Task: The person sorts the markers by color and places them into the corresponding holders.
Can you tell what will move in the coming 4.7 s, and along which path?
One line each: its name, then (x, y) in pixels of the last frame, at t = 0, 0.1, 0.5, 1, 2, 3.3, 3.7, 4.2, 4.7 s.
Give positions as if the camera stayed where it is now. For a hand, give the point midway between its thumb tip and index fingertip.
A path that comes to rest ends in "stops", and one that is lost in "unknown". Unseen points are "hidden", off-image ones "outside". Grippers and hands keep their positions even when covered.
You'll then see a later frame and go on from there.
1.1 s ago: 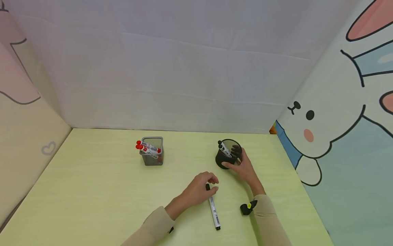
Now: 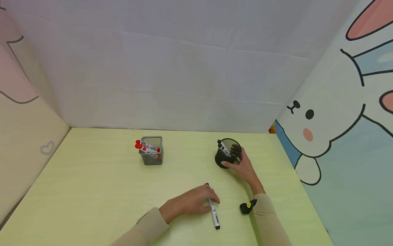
white marker with black cap: (213, 206) (213, 206) (213, 206) (214, 208) (219, 198) (226, 169) (226, 156) (224, 144) (226, 134)
left hand: (214, 206) (213, 207) (213, 210) (214, 210) (219, 199) (227, 170) (225, 158) (223, 145) (226, 136)

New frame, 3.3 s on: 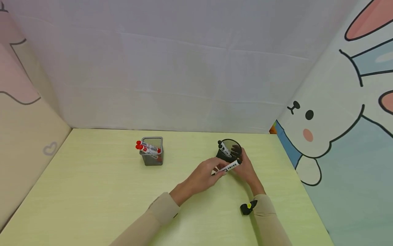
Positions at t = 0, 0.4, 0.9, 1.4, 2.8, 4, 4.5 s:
white marker with black cap: (225, 169) (225, 156) (223, 145) (226, 135) (226, 131) (222, 143) (227, 152)
left hand: (226, 170) (225, 159) (223, 146) (225, 136) (226, 130) (222, 142) (223, 139)

